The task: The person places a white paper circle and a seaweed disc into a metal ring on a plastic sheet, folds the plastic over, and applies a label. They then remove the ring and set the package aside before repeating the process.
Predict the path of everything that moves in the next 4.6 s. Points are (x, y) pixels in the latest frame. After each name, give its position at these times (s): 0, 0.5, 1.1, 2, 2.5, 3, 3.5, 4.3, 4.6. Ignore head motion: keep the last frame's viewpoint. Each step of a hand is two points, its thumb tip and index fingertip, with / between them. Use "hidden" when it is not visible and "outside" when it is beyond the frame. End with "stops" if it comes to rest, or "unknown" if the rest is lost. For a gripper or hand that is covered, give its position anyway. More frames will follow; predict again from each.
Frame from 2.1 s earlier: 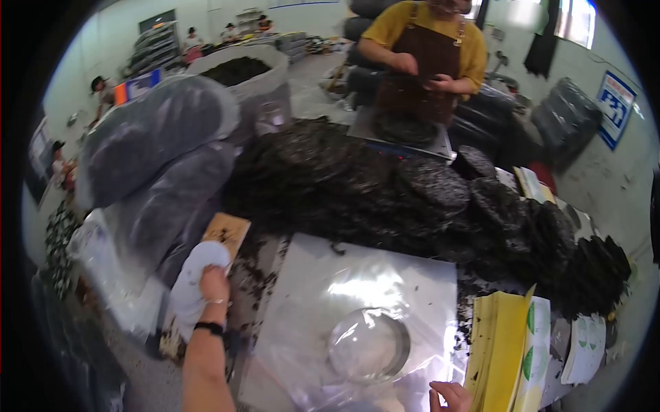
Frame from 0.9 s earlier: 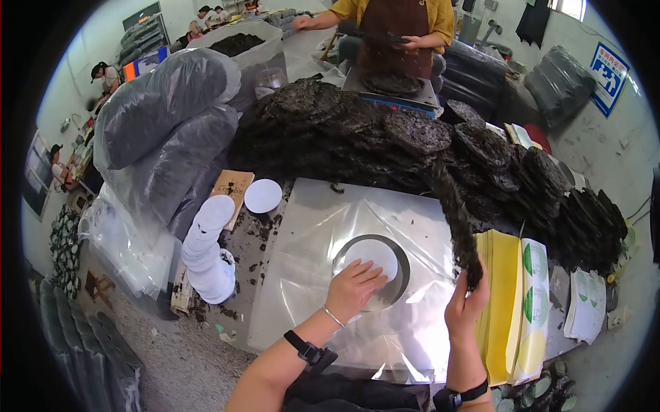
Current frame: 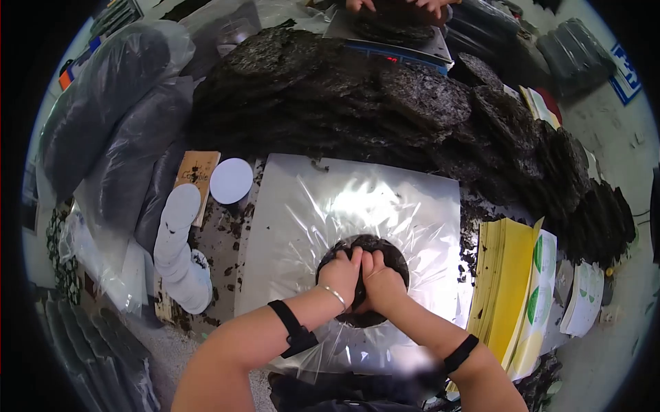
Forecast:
clear plastic sheet: (359, 273) (359, 273) (359, 273) (359, 273) (359, 273) (359, 273) (362, 272) (362, 252) (355, 268)
dark seaweed disc: (425, 96) (425, 96) (424, 73) (363, 283) (362, 281) (361, 281) (363, 287) stops
left hand: (345, 307)/(352, 252) (363, 265)/(367, 226) (355, 258)/(361, 229) (382, 303)/(400, 273) (375, 302)/(387, 267) (387, 304)/(390, 264) (376, 372)/(383, 354) (367, 291)/(368, 283) (374, 293)/(370, 292)
right hand: (360, 308)/(363, 258) (394, 243)/(387, 237) (441, 98)/(438, 65) (367, 342)/(367, 317) (373, 318)/(375, 306) (425, 341)/(450, 325) (368, 369)/(363, 355) (408, 291)/(434, 266) (372, 281)/(369, 269)

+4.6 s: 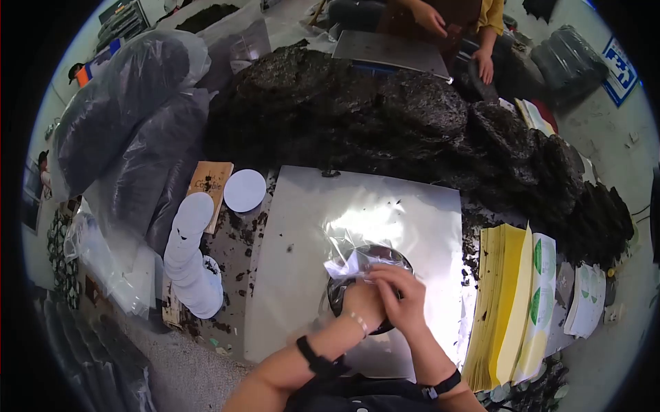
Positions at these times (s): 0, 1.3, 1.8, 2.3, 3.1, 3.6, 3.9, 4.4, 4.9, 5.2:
clear plastic sheet: (364, 272) (377, 281) (372, 267) (374, 281) (376, 286) (371, 291) stops
round green and white label: (542, 307) hidden hidden hidden hidden (544, 307) (534, 309) (591, 324) (381, 292) (376, 296)
left hand: (384, 295)/(379, 294) (382, 299)/(386, 266) (388, 301)/(388, 271) (379, 292)/(385, 266) (383, 299)/(387, 269) (382, 303)/(395, 277) (386, 304)/(400, 277) (392, 307)/(389, 267) (386, 304)/(388, 281) (383, 308)/(385, 276)
right hand: (383, 280)/(380, 268) (436, 265)/(438, 251) (400, 273)/(407, 263) (338, 333)/(350, 316) (357, 350)/(353, 335) (535, 323)/(542, 316) (528, 313)/(529, 310) (587, 341)/(592, 334) (382, 332)/(387, 296) (368, 284)/(376, 250)

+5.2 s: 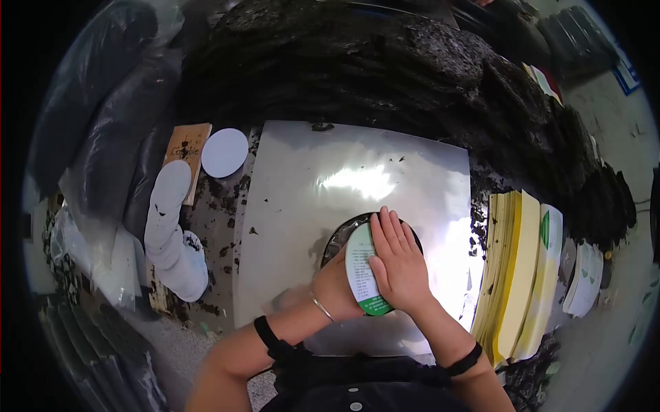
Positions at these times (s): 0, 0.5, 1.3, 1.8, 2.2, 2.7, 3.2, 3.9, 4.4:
metal ring mold: (372, 263) (372, 263) (457, 358) outside (461, 411) (506, 385) (385, 255) stops
clear plastic sheet: hidden hidden hidden (410, 363) (396, 280) (380, 254) (362, 244) (367, 249) (367, 249)
dark seaweed disc: (372, 263) (372, 263) (375, 278) hidden hidden hidden hidden hidden hidden
left hand: (388, 287)/(389, 248) (322, 296)/(322, 283) (361, 302)/(326, 280) (515, 375)/(528, 358) (441, 332)/(436, 334) (410, 284)/(412, 270) (440, 326)/(442, 321) (273, 312)/(247, 287) (231, 162)/(229, 161)
right hand: (370, 258)/(379, 217) (333, 270)/(345, 225) (400, 296)/(415, 267) (432, 396)/(415, 407) (480, 386)/(462, 388) (493, 393)/(496, 366) (352, 390)/(340, 380) (430, 322)/(432, 308) (497, 84)/(497, 77)

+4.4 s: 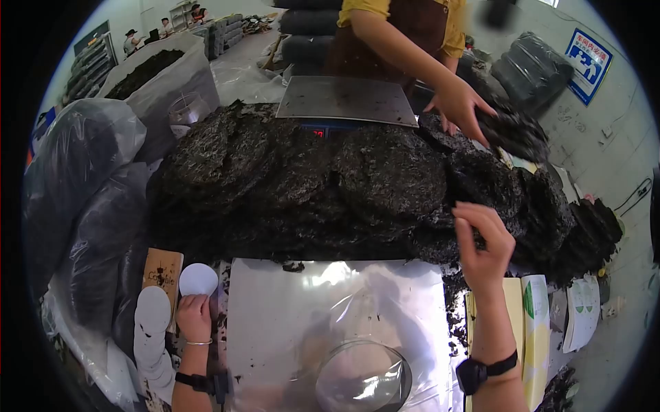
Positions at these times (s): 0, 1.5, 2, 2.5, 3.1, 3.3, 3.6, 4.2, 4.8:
dark seaweed disc: (390, 170) (390, 170) (390, 170) (403, 210) (366, 384) (367, 384) (363, 378) (367, 380) (371, 383)
left hand: (206, 299)/(204, 298) outside/(357, 361) (375, 402)/(366, 369) (285, 384)/(306, 343) (390, 408)/(407, 383) (389, 400)/(402, 373) (380, 395)/(390, 365) unknown
right hand: (459, 220)/(460, 212) (374, 411)/(370, 375) (377, 378)/(377, 372) (436, 283)/(425, 264) outside outside (383, 410)/(386, 393) (428, 362)/(434, 363) outside

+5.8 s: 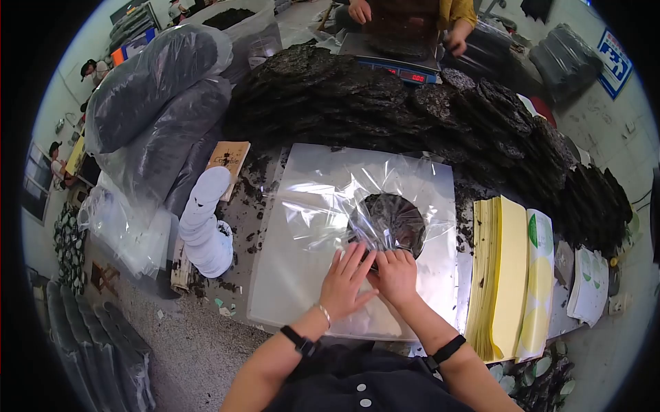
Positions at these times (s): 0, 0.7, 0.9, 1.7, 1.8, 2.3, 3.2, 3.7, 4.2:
clear plastic sheet: (371, 216) (379, 230) (373, 220) (386, 241) (385, 243) stops
round green and white label: (539, 231) (539, 231) (539, 231) (539, 231) (539, 231) (543, 232) (390, 234) (383, 237) (378, 248)
left hand: (376, 287)/(369, 253) (397, 249)/(397, 239) (363, 207)/(342, 188) (388, 240)/(397, 213) (388, 243)/(401, 219) (397, 253)/(407, 225) (400, 258)/(402, 238) (347, 288)/(359, 259) (359, 214)/(365, 210)
right hand: (370, 273)/(377, 257) (388, 231)/(393, 208) (385, 233)/(386, 214) (406, 252)/(409, 230) (395, 258)/(398, 237) (529, 239)/(534, 230) (389, 272)/(401, 237) (375, 239)/(375, 210) (360, 291)/(350, 271)

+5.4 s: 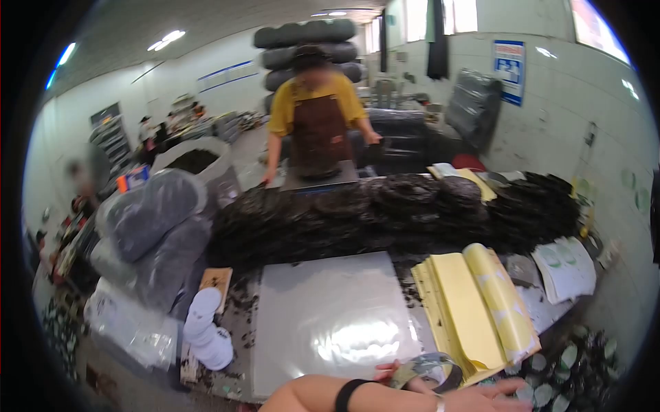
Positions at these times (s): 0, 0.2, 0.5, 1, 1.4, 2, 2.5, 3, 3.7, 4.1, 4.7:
metal ring mold: (428, 375) (409, 381) (368, 346) (324, 333) (324, 333) (324, 333) (324, 333) (324, 333) (324, 333) (324, 333) hidden
stack of yellow backing sheets: (461, 312) (461, 312) (461, 312) (456, 316) (460, 317) (464, 315) (430, 340) (418, 345) (496, 247) (491, 258) (504, 300)
left hand: outside (418, 374)/(402, 351) (338, 334)/(342, 339) (424, 332)/(419, 331) (450, 326)/(440, 334) (476, 335)/(467, 340) (408, 370)/(407, 363) (385, 347)/(381, 340) (450, 262)/(446, 249) (456, 258)/(455, 250) (484, 270)/(481, 270)
right hand: (399, 359)/(384, 369) (374, 383)/(365, 394) (440, 358)/(440, 344) (489, 352)/(487, 344) (456, 380)/(459, 353) (490, 312)/(503, 295) (484, 309)/(496, 299) (452, 327)/(455, 321) (526, 279)/(530, 272) (521, 283)/(525, 271) (532, 336)/(536, 327)

